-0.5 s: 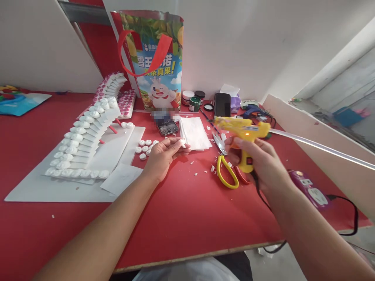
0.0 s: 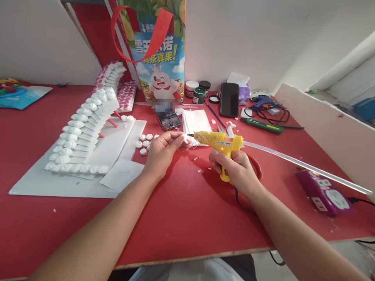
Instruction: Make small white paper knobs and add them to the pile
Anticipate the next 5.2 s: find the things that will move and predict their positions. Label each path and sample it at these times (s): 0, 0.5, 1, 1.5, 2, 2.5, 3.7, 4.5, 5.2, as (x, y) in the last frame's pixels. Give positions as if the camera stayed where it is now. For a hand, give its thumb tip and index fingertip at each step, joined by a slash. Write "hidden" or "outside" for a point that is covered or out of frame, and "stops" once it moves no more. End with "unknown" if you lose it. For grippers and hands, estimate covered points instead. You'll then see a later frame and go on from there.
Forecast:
small white paper knob: (186, 139) (187, 140) (186, 138) (184, 138) (184, 138) (185, 139) (186, 137) (192, 142) (193, 146)
yellow hot glue gun: (223, 145) (221, 146) (222, 146) (224, 147) (223, 147) (222, 147) (270, 143) stops
left hand: (187, 135)/(185, 136) (189, 136)/(187, 136) (189, 135)/(186, 135) (189, 135)/(186, 133) (187, 137)/(185, 133) (186, 137)/(185, 133) (188, 135)/(187, 134) (194, 140)/(193, 139) (195, 144)/(194, 146)
right hand: (212, 149)/(219, 168) (209, 150)/(217, 167) (210, 150)/(220, 168) (211, 151)/(221, 169) (209, 153)/(218, 169) (209, 152)/(218, 168) (266, 166)/(278, 158) (205, 145)/(192, 139) (207, 149)/(191, 147)

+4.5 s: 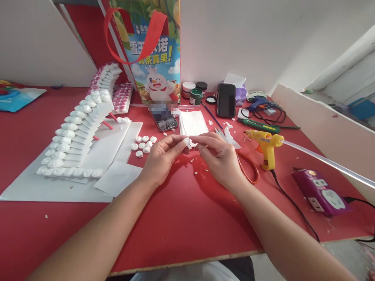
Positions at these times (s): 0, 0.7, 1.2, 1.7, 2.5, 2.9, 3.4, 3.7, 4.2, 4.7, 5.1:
small white paper knob: (188, 143) (189, 147) (184, 147) (193, 144) (192, 152) (193, 149) (191, 147) (196, 145) (199, 145) (200, 144) (196, 145)
left hand: (189, 141)/(189, 140) (190, 145)/(190, 147) (187, 141)/(184, 145) (189, 143)/(189, 139) (193, 152)/(194, 151) (196, 151)/(193, 151) (191, 149)/(193, 147) (192, 150)/(198, 144) (190, 147)/(188, 150) (192, 147)/(193, 154) (188, 142)/(191, 139)
right hand: (201, 146)/(188, 140) (203, 150)/(186, 148) (203, 153)/(189, 152) (200, 139)/(202, 144) (193, 149)/(198, 153) (196, 154)/(197, 152) (193, 147)/(195, 148) (197, 144)/(198, 147) (201, 141)/(204, 146) (201, 141)/(203, 145) (197, 143)/(200, 146)

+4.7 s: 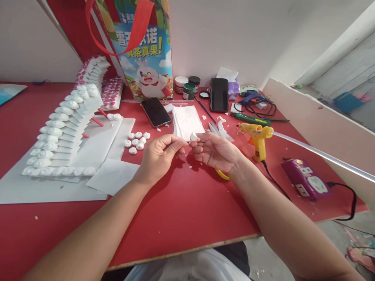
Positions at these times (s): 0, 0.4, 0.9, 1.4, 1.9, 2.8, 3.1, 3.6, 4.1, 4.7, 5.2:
small white paper knob: (194, 137) (190, 138) (187, 141) (188, 139) (183, 139) (183, 139) (184, 140) (183, 146) (187, 147) (189, 145) (188, 143)
scissors with yellow and red handles: (223, 146) (223, 146) (223, 146) (223, 146) (223, 146) (227, 157) (229, 162) (209, 164) (210, 164) (232, 154) (229, 150)
left hand: (186, 140)/(187, 148) (182, 135)/(185, 133) (188, 140)/(189, 140) (189, 143)/(188, 130) (186, 141)/(184, 134) (183, 140)/(184, 132) (185, 141)/(184, 137) (191, 146)/(189, 141) (192, 147)/(190, 144) (188, 145)/(189, 139) (189, 147)/(187, 132)
right hand: (195, 134)/(197, 139) (190, 136)/(194, 140) (184, 142)/(190, 143) (185, 139)/(194, 139) (204, 138)/(211, 142) unknown

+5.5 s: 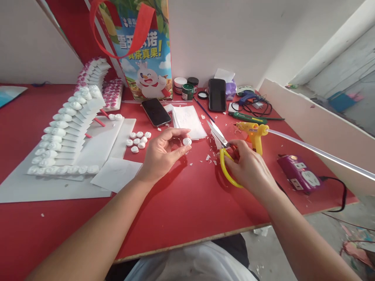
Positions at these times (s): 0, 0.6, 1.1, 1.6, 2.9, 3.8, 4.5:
small white paper knob: (187, 141) (186, 140) (184, 140) (184, 143) (189, 141) (154, 128) (147, 142)
scissors with yellow and red handles: (226, 148) (222, 140) (222, 145) (218, 137) (224, 132) stops
left hand: (192, 146)/(190, 132) (190, 142)/(186, 137) (188, 141)/(185, 136) (192, 144)/(184, 144) (190, 144)/(193, 138) (158, 130)/(155, 128) (149, 141)/(150, 138)
right hand: (224, 156)/(228, 148) (212, 149)/(220, 139) (218, 151)/(224, 144) (214, 142)/(221, 141) (188, 141)/(190, 144) (196, 129)/(196, 134) (197, 131)/(197, 135)

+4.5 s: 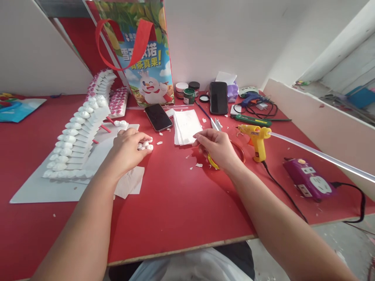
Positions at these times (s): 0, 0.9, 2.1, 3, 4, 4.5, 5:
white tissue paper sheet: (187, 126) (187, 126) (188, 127) (196, 136) (193, 160) (192, 161) (194, 153)
left hand: (151, 146)/(151, 143) (177, 141)/(178, 143) (178, 145)/(179, 128) (173, 131)/(178, 127) (189, 152)/(189, 141) (188, 148)/(188, 140) (170, 132)/(169, 140)
right hand: (196, 135)/(196, 139) (191, 144)/(192, 145) (193, 139)/(197, 141) (213, 128)/(219, 129) (200, 131)/(204, 137) (202, 123)/(206, 136) (194, 137)/(207, 142)

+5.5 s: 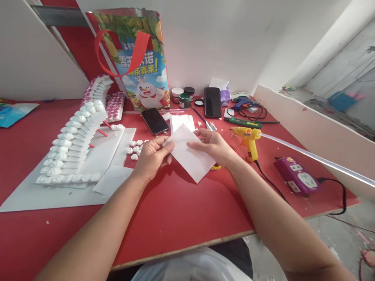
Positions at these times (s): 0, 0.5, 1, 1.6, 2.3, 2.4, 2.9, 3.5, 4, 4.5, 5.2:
white tissue paper sheet: (189, 153) (192, 153) (193, 152) (193, 156) (196, 169) (196, 169) (193, 166) (196, 167) (194, 165) (192, 163) (188, 158)
left hand: (179, 143)/(176, 143) (169, 142)/(173, 139) (167, 142)/(173, 138) (176, 141)/(171, 144) (184, 148)/(179, 153) (185, 148)/(179, 153) (179, 143)/(177, 146) (183, 150)/(182, 148) (182, 147)/(178, 151) (179, 144)/(174, 148) (176, 141)/(172, 146)
right hand: (186, 146)/(191, 143) (195, 142)/(187, 136) (197, 137)/(192, 137) (196, 141)/(191, 147) (180, 151)/(182, 151) (179, 149)/(184, 151) (188, 139)/(188, 137) (187, 146)/(194, 158) (182, 156)/(190, 161) (189, 156)/(177, 136) (192, 149)/(181, 136)

